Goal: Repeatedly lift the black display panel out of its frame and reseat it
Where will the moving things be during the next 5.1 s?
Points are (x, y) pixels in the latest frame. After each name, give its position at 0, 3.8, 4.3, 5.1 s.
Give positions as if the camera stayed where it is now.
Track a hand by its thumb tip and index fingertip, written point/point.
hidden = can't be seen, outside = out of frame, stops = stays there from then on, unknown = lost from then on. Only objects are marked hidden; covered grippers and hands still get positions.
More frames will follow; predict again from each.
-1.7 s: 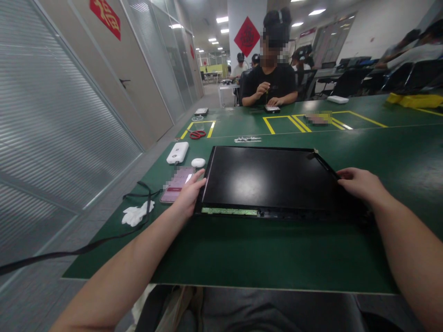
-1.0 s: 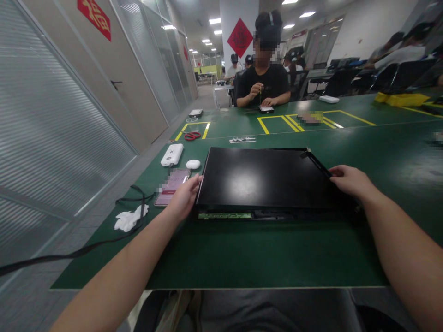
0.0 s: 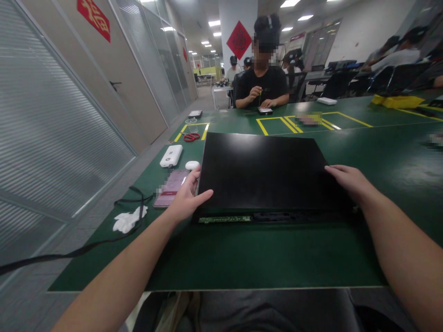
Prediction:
black display panel: (266, 172) (314, 143) (274, 169) (258, 177)
left hand: (215, 192)/(209, 173) (197, 175)/(199, 170) (200, 182)/(204, 171) (196, 181)/(199, 169)
right hand: (323, 168)/(323, 169) (373, 158)/(374, 153) (342, 166)/(330, 158) (330, 166)/(326, 164)

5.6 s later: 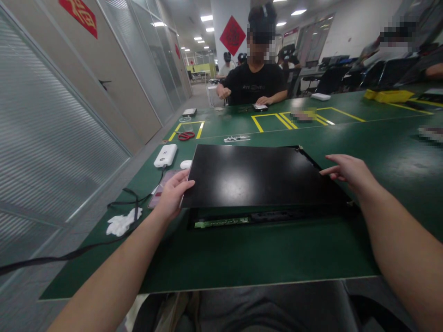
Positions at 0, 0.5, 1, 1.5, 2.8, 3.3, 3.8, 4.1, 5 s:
black display panel: (256, 176) (259, 178) (260, 178) (261, 179) (261, 179) (260, 179) (260, 178) (260, 178) (263, 182)
left hand: (198, 183)/(199, 171) (202, 184)/(205, 174) (206, 187)/(206, 177) (205, 188)/(204, 177) (205, 189)/(202, 179) (206, 189)/(202, 179) (205, 188)/(202, 177) (206, 188)/(202, 177) (205, 194)/(203, 186)
right hand: (326, 159)/(324, 158) (327, 160)/(325, 160) (325, 162)/(323, 163) (324, 166)/(321, 166) stops

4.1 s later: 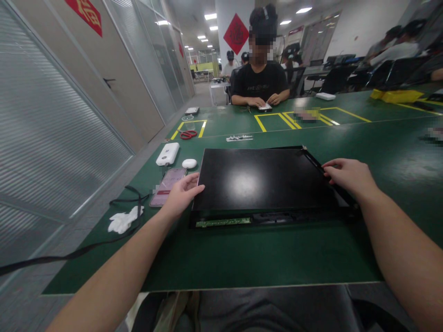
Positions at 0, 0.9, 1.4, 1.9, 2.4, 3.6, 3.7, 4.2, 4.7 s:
left hand: (208, 187)/(204, 176) (207, 193)/(205, 184) (206, 194)/(205, 185) (206, 194)/(205, 185) (207, 195)/(205, 184) (199, 193)/(206, 182) (199, 193)/(207, 181) (198, 187)/(203, 171) (198, 183)/(196, 172)

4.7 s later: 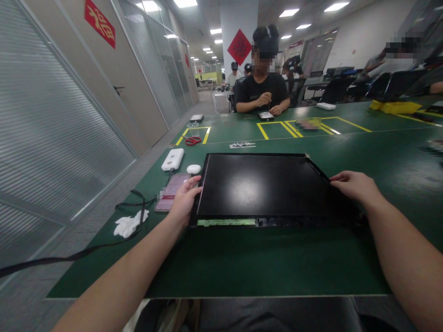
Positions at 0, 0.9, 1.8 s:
left hand: (203, 188)/(201, 177) (208, 185)/(202, 178) (213, 189)/(214, 177)

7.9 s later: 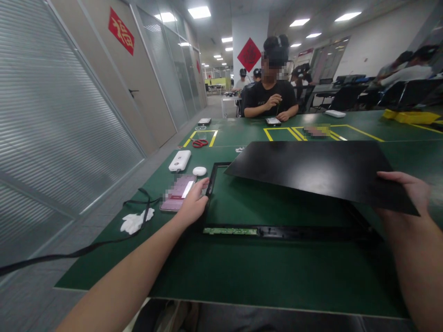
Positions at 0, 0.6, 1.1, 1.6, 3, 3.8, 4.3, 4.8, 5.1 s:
black display panel: hidden (304, 180) (280, 163) (266, 184) (268, 187) (272, 188) (272, 191) stops
left hand: (207, 197)/(210, 179) (211, 186)/(209, 177) (209, 187)/(201, 170) (208, 186)/(203, 174) (208, 193)/(212, 174) (214, 196)/(213, 181) (214, 198)/(214, 182) stops

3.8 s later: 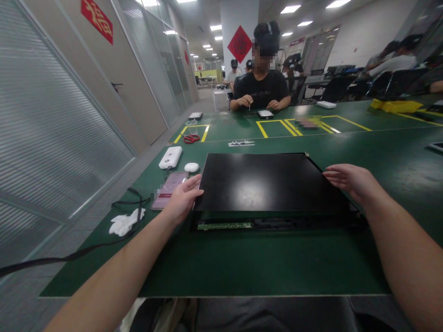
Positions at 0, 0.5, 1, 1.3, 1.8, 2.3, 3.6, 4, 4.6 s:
left hand: (206, 192)/(205, 177) (207, 194)/(206, 178) (207, 196)/(206, 179) (208, 197)/(208, 180) (209, 198)/(208, 180) (207, 198)/(206, 180) (211, 196)/(210, 186) (210, 196)/(210, 187) (210, 198)/(209, 181)
right hand: (328, 171)/(327, 170) (320, 172)/(318, 174) (320, 175)/(318, 176) stops

